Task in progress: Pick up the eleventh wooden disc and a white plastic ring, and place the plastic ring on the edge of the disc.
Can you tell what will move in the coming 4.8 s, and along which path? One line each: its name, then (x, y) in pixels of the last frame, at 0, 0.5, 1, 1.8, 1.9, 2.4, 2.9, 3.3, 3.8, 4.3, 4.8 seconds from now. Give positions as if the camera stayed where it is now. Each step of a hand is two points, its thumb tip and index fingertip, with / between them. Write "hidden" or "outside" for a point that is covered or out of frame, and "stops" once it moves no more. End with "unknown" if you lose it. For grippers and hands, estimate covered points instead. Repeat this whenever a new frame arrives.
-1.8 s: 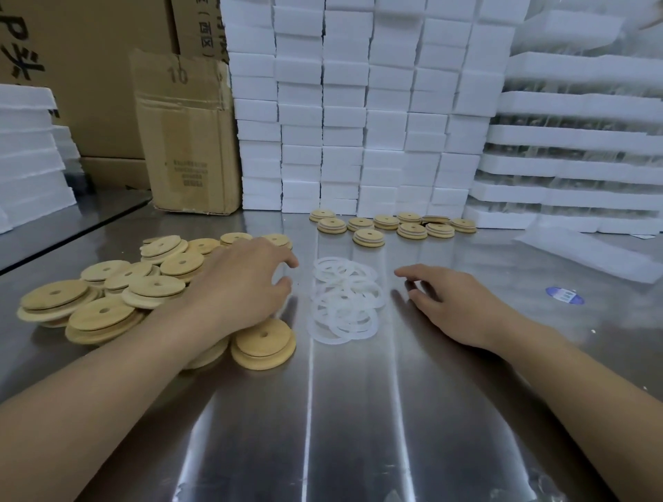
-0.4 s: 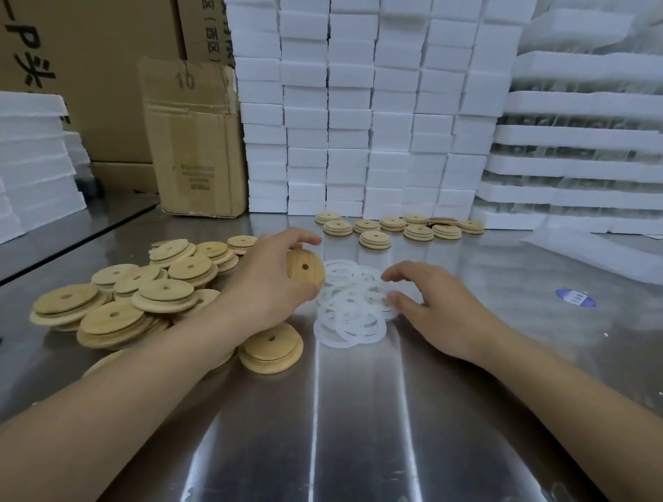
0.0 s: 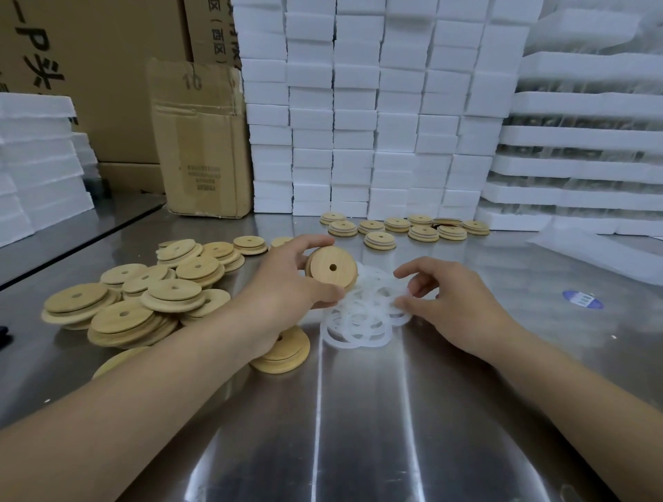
round wooden disc with a hole: (333, 268) (357, 278) (373, 300) (379, 303) (379, 302) (378, 301) (370, 299) (373, 299) (375, 300) stops
white plastic ring: (399, 295) (392, 290) (383, 296) (379, 301) (379, 301) (378, 300) (370, 301) (373, 301) stops
left hand: (344, 299)/(339, 242) (352, 280)/(363, 248) (364, 298)/(384, 271) (365, 287)/(354, 288) (365, 287)/(354, 288) (361, 289)/(354, 289) (351, 289)/(343, 291) (355, 302)/(345, 300) (348, 308)/(344, 303) (356, 302)/(348, 309) (350, 307)/(345, 314)
right hand: (397, 301)/(395, 279) (396, 254)/(400, 271) (383, 269)/(387, 281) (393, 280)/(399, 284) (396, 280)/(400, 287) (396, 279)/(401, 289) (388, 285)/(395, 294) (388, 294)/(400, 302) (402, 300)/(408, 303) (399, 303)/(403, 304) (401, 315)/(407, 319)

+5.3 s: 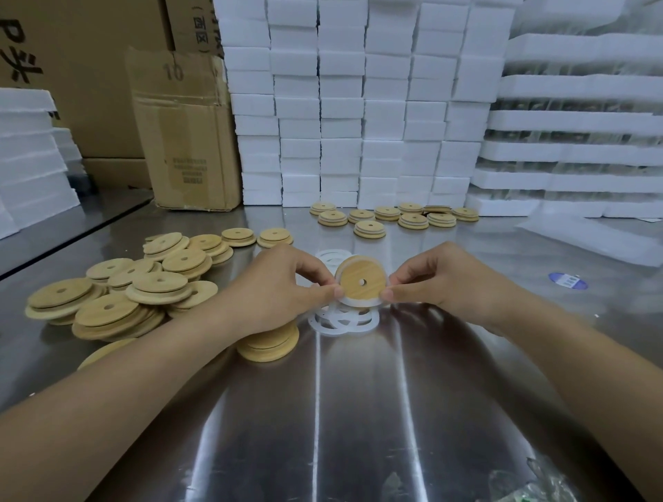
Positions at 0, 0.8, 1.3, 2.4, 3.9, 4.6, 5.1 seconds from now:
round wooden disc with a hole: (362, 282) (364, 284) (363, 283) (355, 261) (360, 251) (421, 275) (380, 240)
white plastic ring: (362, 284) (364, 287) (363, 286) (355, 264) (360, 254) (421, 278) (380, 243)
left hand: (340, 289)/(334, 296) (346, 303)/(334, 301) (346, 302)/(329, 300) (346, 278)/(331, 282) (347, 274)/(349, 218) (312, 254)/(310, 221) (283, 254)/(284, 228)
right hand: (381, 296)/(386, 295) (382, 307)/(398, 312) (378, 311)/(393, 312) (372, 274)/(379, 285) (365, 283)/(366, 218) (394, 285)/(419, 257) (391, 281)/(410, 244)

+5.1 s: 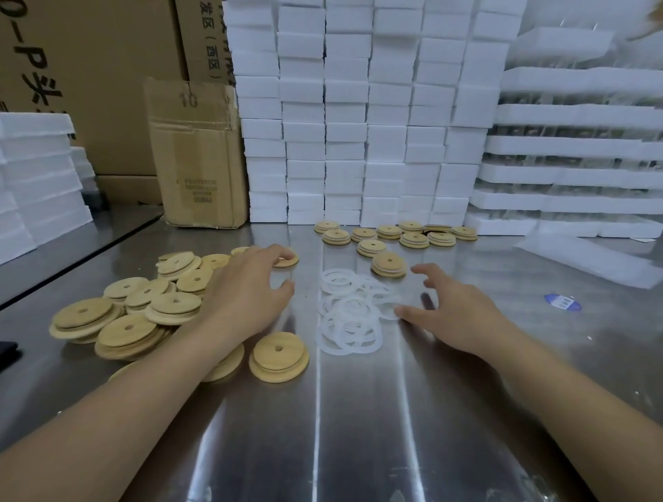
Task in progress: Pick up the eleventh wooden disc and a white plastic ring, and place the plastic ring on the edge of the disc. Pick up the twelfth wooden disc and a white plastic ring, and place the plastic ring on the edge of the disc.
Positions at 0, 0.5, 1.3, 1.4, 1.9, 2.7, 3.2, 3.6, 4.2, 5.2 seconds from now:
round wooden disc with a hole: hidden hidden (272, 288) (272, 287) (331, 274) (358, 294) (372, 293) stops
white plastic ring: hidden (390, 304) (392, 304) (392, 303) (396, 270) (370, 290) (371, 295) (368, 291) (364, 294) (369, 294)
left hand: (291, 276)/(292, 250) (276, 284)/(279, 281) (271, 276)/(262, 273) (290, 288)/(272, 278) (338, 287)/(330, 260) (356, 289)/(364, 267) (351, 285)/(367, 285) (369, 297)/(369, 282) (350, 286)/(352, 275) (350, 287)/(346, 289)
right hand: (393, 302)/(411, 265) (394, 304)/(400, 294) (399, 306)/(392, 294) (396, 307)/(388, 297) (409, 259)/(404, 260) (376, 273)/(372, 273) (377, 278)/(378, 281) (380, 277)/(378, 278) (376, 282)/(378, 283) (388, 278)/(390, 286)

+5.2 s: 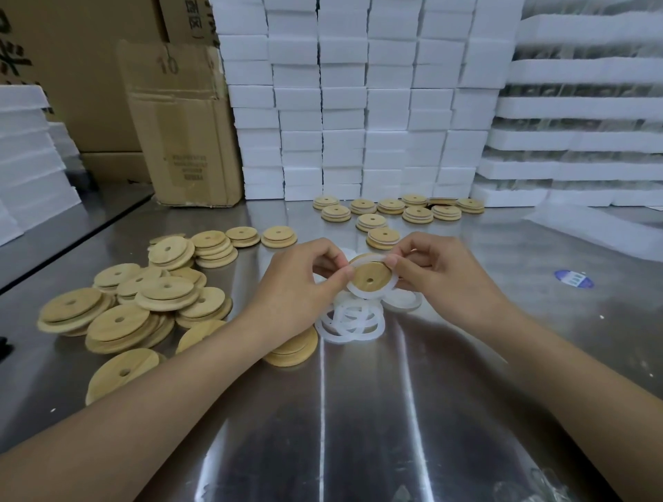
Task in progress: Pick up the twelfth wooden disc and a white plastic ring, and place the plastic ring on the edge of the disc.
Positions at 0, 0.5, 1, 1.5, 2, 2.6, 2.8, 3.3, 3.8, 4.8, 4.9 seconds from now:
round wooden disc with a hole: (370, 276) (370, 275) (369, 273) (369, 277) (368, 273) (369, 273) (370, 273) (369, 274) (369, 270) (361, 231) (361, 231)
white plastic ring: (371, 276) (371, 279) (368, 275) (369, 279) (369, 275) (369, 276) (370, 276) (369, 277) (369, 272) (361, 231) (361, 231)
left hand: (351, 270)/(346, 272) (351, 275)/(349, 277) (349, 281)/(343, 286) (350, 286)/(339, 291) (351, 283)/(342, 289) (351, 284)/(343, 288) (351, 285)/(342, 289) (348, 285)/(340, 291) (349, 287)/(344, 291) (340, 242)/(340, 245) (339, 245)/(338, 246)
right hand: (391, 259)/(393, 268) (391, 272)/(395, 273) (390, 280)/(397, 285) (394, 285)/(398, 291) (395, 275)/(395, 288) (391, 288)/(396, 289) (389, 289)/(396, 290) (388, 292)/(399, 295) (387, 289)/(398, 292) (390, 241)/(383, 246) (388, 241)/(382, 246)

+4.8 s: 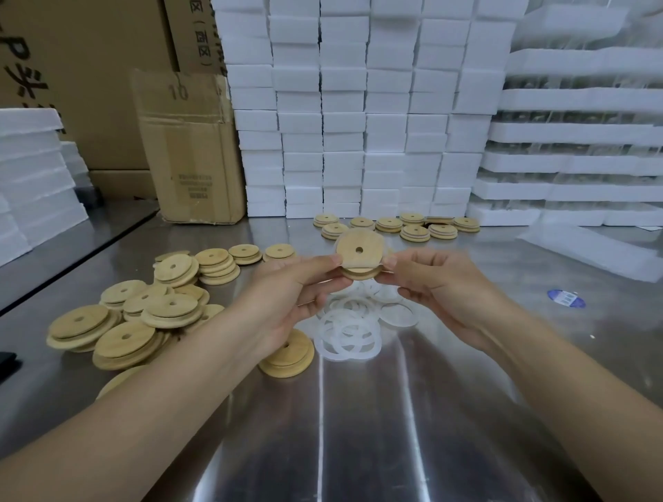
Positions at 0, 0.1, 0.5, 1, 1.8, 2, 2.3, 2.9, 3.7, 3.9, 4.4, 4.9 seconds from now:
round wooden disc with a hole: (359, 253) (359, 253) (361, 253) (366, 267) (350, 293) (357, 292) (353, 289) (347, 287) (357, 280) (365, 284) (426, 278) (433, 289)
white plastic ring: (359, 253) (359, 253) (361, 253) (366, 265) (351, 294) (358, 293) (355, 292) (350, 287) (357, 280) (365, 284) (426, 280) (433, 291)
left hand: (339, 263)/(339, 265) (339, 265)/(338, 266) (344, 271)/(338, 264) (344, 271)/(348, 274) (344, 279)/(344, 267) (347, 276)/(349, 269) (342, 275)/(346, 268) (349, 284)/(352, 257) (374, 303)/(361, 256) (379, 314)/(363, 251) (356, 287)/(345, 241) (339, 285)/(350, 268)
right hand: (387, 263)/(380, 267) (384, 262)/(379, 267) (383, 269)/(381, 272) (387, 267)/(378, 274) (369, 292)/(374, 304) (390, 288)/(387, 293) (386, 284)/(389, 290) (369, 284)/(370, 280) (363, 283)/(358, 255) (368, 275)/(356, 254) (420, 261)/(420, 267) (438, 282)/(432, 266)

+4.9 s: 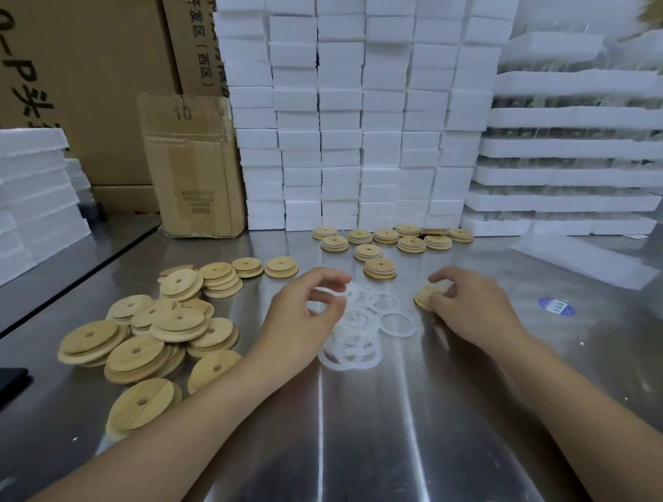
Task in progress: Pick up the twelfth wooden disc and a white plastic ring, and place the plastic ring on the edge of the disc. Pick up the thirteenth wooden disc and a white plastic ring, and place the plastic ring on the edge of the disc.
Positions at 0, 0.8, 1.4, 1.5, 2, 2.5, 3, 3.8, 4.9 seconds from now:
round wooden disc with a hole: (430, 298) (424, 253) stops
white plastic ring: (430, 300) (424, 255) stops
round wooden disc with a hole: hidden hidden (225, 282) (226, 281) (308, 297) (323, 305) (323, 301) (364, 309) (370, 315)
white plastic ring: hidden (383, 302) (383, 302) (383, 302) (383, 302) (383, 302) (384, 302) (377, 312) (370, 314)
round wooden disc with a hole: (217, 273) (217, 273) (218, 270) (220, 271) (260, 263) stops
left hand: (340, 297)/(350, 280) (269, 304)/(263, 278) (238, 291)/(233, 264) (236, 281)/(236, 263) (262, 293)/(250, 272) (331, 302)/(329, 279) (330, 308)/(319, 288) (361, 311)/(360, 279) (359, 311)/(374, 292)
right hand: (435, 292)/(428, 276) (400, 310)/(395, 300) (406, 312)/(390, 303) (406, 311)/(389, 303) (404, 315)/(388, 305) (403, 317)/(386, 309) (403, 309)/(384, 303) (392, 288)/(378, 269) (380, 290)/(374, 282)

